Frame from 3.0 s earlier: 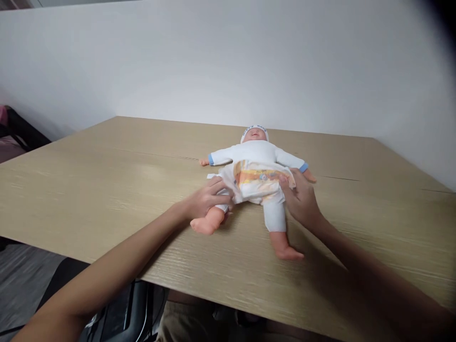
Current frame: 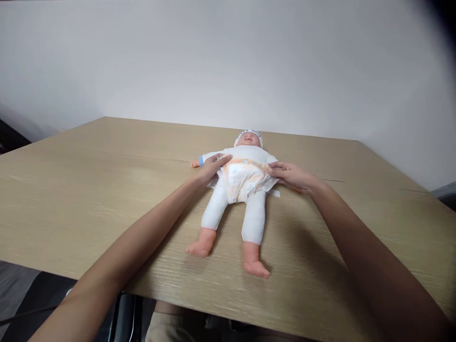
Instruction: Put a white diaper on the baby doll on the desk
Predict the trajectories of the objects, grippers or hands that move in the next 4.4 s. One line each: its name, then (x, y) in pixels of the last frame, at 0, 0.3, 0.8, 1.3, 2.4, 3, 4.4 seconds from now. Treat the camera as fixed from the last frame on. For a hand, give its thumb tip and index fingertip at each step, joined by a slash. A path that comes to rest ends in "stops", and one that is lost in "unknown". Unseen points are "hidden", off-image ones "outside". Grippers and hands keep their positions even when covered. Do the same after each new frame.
left hand: (233, 156)/(229, 163) (233, 156)/(227, 163) (232, 157)/(227, 163) (232, 157)/(227, 163) (236, 206)/(226, 191) (236, 195)/(228, 190) (263, 182)/(265, 176)
right hand: (266, 172)/(264, 169) (262, 168)/(267, 165) (260, 171)/(261, 171) (261, 175)/(271, 178) (250, 213)/(251, 197) (250, 199)/(253, 195) (275, 191)/(279, 189)

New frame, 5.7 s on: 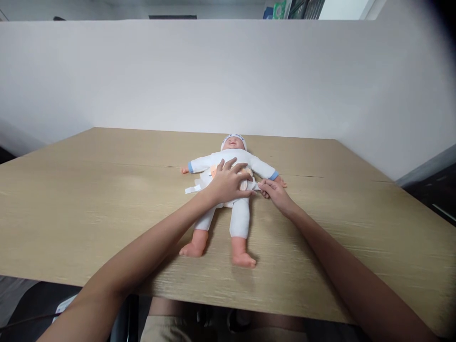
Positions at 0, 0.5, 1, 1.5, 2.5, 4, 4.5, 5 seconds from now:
left hand: (253, 194)/(250, 181) (252, 191)/(251, 176) (250, 187)/(250, 175) (249, 188)/(248, 174) (251, 192)/(249, 170) (246, 181)/(248, 172) (242, 178)/(246, 171) (248, 182)/(249, 177)
right hand: (257, 183)/(263, 191) (255, 183)/(257, 191) (249, 191)/(249, 195) (256, 182)/(261, 191) (248, 178)/(252, 185) (253, 178)/(251, 184) (251, 177)/(248, 183) (255, 176)/(254, 183)

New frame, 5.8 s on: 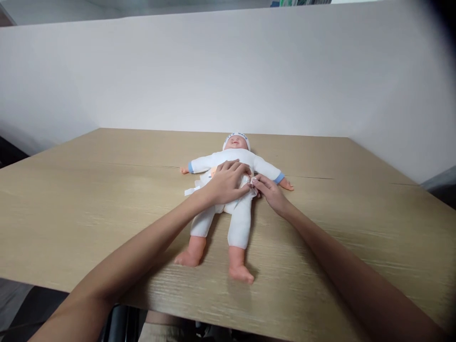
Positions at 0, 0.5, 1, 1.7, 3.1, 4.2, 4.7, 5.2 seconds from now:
left hand: (251, 184)/(250, 175) (250, 177)/(247, 177) (248, 183)/(249, 179) (246, 181)/(249, 175) (225, 170)/(230, 163) (198, 189)/(191, 189) (190, 171)/(188, 182) (193, 171)/(190, 183)
right hand: (253, 180)/(253, 187) (253, 180)/(252, 187) (255, 179)/(255, 186) (250, 178)/(249, 185) (255, 175)/(257, 184) (250, 178)/(254, 187) (250, 179)/(254, 187) (254, 167)/(257, 171)

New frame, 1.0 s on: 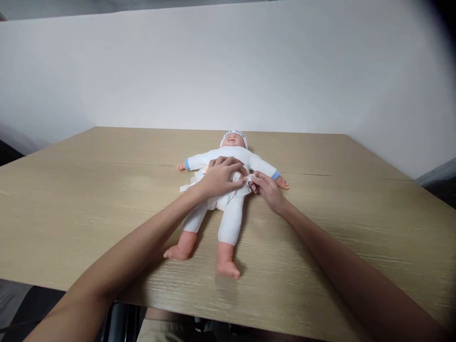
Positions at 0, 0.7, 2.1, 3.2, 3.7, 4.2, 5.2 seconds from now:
left hand: (244, 180)/(245, 176) (242, 178)/(245, 173) (221, 168)/(226, 160) (195, 187)/(188, 187) (187, 169)/(185, 180) stops
right hand: (251, 177)/(252, 183) (246, 175)/(246, 182) (251, 172)/(253, 182) (247, 175)/(250, 184) (246, 176)/(250, 184) (251, 164)/(254, 168) (208, 162)/(206, 158)

